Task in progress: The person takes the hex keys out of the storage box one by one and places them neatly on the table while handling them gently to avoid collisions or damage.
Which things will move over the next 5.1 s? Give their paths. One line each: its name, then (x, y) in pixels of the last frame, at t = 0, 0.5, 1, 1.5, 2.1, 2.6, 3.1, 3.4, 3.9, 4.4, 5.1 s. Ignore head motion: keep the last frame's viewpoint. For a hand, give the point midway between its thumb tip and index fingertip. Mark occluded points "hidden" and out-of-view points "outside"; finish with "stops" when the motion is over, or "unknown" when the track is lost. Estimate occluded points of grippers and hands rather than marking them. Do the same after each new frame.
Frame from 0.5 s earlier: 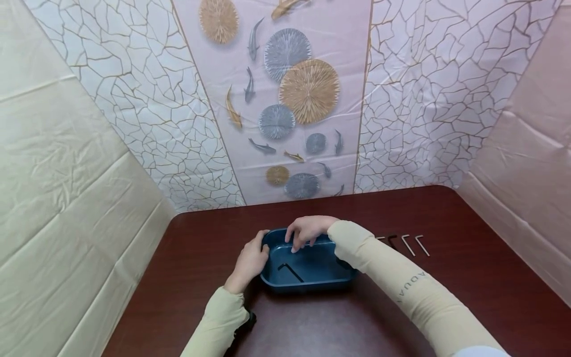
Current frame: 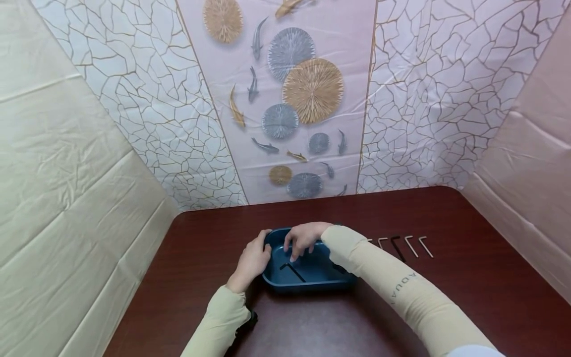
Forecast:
black hex key: (294, 271) (294, 271) (294, 271) (294, 270) (292, 268) (291, 261) (289, 244) (289, 237) (306, 221) (348, 213) (410, 212)
right hand: (293, 253) (292, 261) (294, 264) (295, 265) (296, 265) (296, 263) (290, 249) (290, 239) (305, 220) (344, 207) (409, 205)

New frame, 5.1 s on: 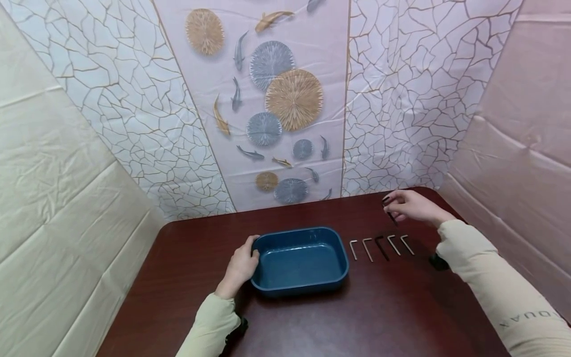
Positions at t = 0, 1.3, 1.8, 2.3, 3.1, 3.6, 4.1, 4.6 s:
black hex key: (390, 211) (424, 237) (423, 238) (420, 238) stops
right hand: (388, 205) (426, 228) (424, 231) stops

